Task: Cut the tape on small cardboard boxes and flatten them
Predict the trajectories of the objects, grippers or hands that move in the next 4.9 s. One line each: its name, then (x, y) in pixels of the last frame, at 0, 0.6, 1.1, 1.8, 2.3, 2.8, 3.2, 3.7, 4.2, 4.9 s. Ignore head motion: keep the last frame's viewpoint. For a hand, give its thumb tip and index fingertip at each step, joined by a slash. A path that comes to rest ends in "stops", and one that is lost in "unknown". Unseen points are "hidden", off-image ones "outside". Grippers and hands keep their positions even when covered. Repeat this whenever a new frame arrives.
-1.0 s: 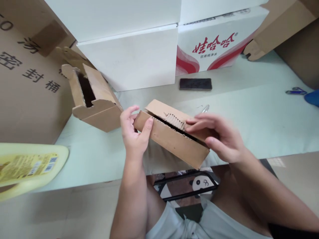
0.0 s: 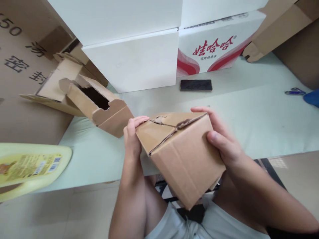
small cardboard box with torn flap: (182, 156) (181, 121) (180, 116) (170, 119) (171, 119) (173, 120) (176, 120) (172, 120) (174, 120) (175, 121)
silver utility knife: (207, 110) (207, 110) (207, 110) (207, 110) (200, 112) (200, 106) (197, 118) (188, 125) (197, 126) (208, 134)
right hand: (204, 134)/(190, 113) (229, 123)/(200, 102) (191, 154)/(180, 130) (189, 120)/(180, 110) (199, 120)/(197, 114) (202, 116)/(201, 108) (201, 125)/(199, 119) (192, 134)/(185, 138) (204, 134)/(196, 137) (217, 136)/(205, 138)

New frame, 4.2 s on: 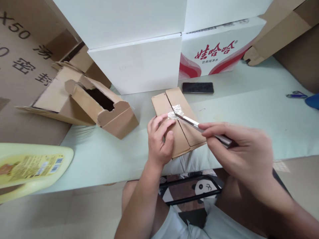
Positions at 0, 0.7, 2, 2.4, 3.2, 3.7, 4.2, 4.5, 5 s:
small cardboard box with torn flap: (178, 122) (179, 123) (169, 120) (175, 113) (174, 114) stops
silver utility knife: (202, 128) (212, 136) (202, 115) hidden hidden hidden hidden hidden hidden
left hand: (172, 130)/(176, 123) (172, 131)/(176, 123) (132, 125)/(131, 121) (146, 119)/(149, 118) (148, 120)/(146, 114) (154, 123)/(149, 119) (153, 122)/(145, 116) (140, 122)/(133, 109) (155, 133)/(134, 106)
right hand: (209, 136)/(200, 139) (221, 138)/(210, 140) (202, 124)/(194, 110) (207, 123)/(214, 92) (198, 124)/(202, 99) (191, 137)/(189, 119) (191, 134)/(192, 115) (193, 131)/(194, 112) (203, 116)/(202, 107)

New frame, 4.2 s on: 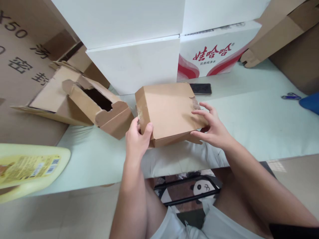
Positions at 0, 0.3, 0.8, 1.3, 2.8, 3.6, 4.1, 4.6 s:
small cardboard box with torn flap: (170, 114) (169, 115) (171, 114) (176, 116) (172, 112) (178, 137) (162, 133) (164, 126)
left hand: (152, 122)/(144, 116) (138, 122)/(132, 110) (153, 133)/(132, 106) (154, 130)/(135, 112) (146, 121)/(142, 115) (150, 124)/(145, 119) unknown
right hand: (189, 134)/(190, 115) (191, 132)/(192, 113) (200, 116)/(200, 108) (212, 109)/(207, 110) (194, 122)/(204, 101) (220, 114)/(216, 112) (211, 114)/(203, 108) (200, 123)/(195, 116)

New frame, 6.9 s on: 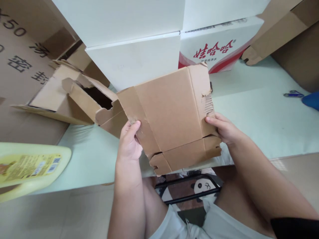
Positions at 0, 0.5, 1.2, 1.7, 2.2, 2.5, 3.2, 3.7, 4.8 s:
small cardboard box with torn flap: (169, 118) (170, 118) (172, 118) (169, 95) (168, 77) (275, 57) (296, 17) (264, 38) (264, 38)
small brown cardboard box: (97, 107) (97, 107) (97, 107) (97, 107) (97, 107) (97, 107) (97, 107) (97, 107) (73, 118)
left hand: (141, 120)/(139, 119) (136, 124)/(136, 123) (131, 120)/(136, 119) (140, 117)/(137, 111) (147, 116)/(142, 108) (154, 119)/(159, 123) (151, 118)/(155, 122) (148, 122)/(151, 126) (93, 138)/(102, 155)
right hand: (203, 119)/(198, 119) (204, 118)/(198, 118) (206, 115)/(200, 116) (232, 105)/(210, 113) (200, 128)/(193, 120) (249, 92)/(256, 91) (277, 55)/(295, 41) (209, 110)/(211, 105) (127, 119)/(107, 106)

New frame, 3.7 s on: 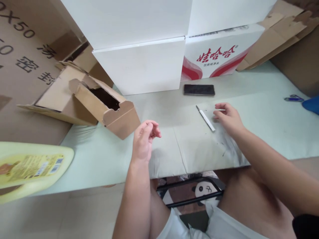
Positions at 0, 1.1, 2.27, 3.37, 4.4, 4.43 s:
small brown cardboard box: (107, 108) (84, 118) (167, 154) (167, 134) (170, 111) (170, 111)
left hand: (154, 123)/(156, 127) (101, 139)/(108, 156) (152, 122)/(138, 118) (146, 122)/(144, 114) unknown
right hand: (212, 112)/(214, 108) (133, 120)/(114, 106) (207, 192)/(205, 201) (194, 144)/(187, 141) (194, 127)/(193, 108) (194, 127)/(195, 106)

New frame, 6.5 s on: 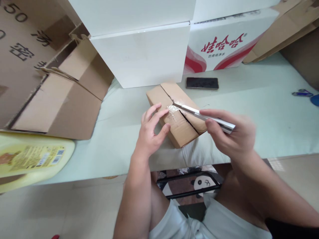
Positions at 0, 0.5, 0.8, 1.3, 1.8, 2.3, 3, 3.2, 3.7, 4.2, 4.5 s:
silver utility knife: (203, 116) (197, 117) (199, 117) (201, 118) (200, 119) (195, 120) (204, 125) (202, 124) (201, 124) (201, 126) (206, 131)
left hand: (171, 124)/(169, 111) (171, 124)/(168, 112) (170, 123)/(167, 111) (170, 124)/(167, 111) (170, 124)/(167, 111) (172, 124)/(169, 112) (173, 124)/(173, 112) (172, 125)/(173, 109) (173, 122)/(176, 112) stops

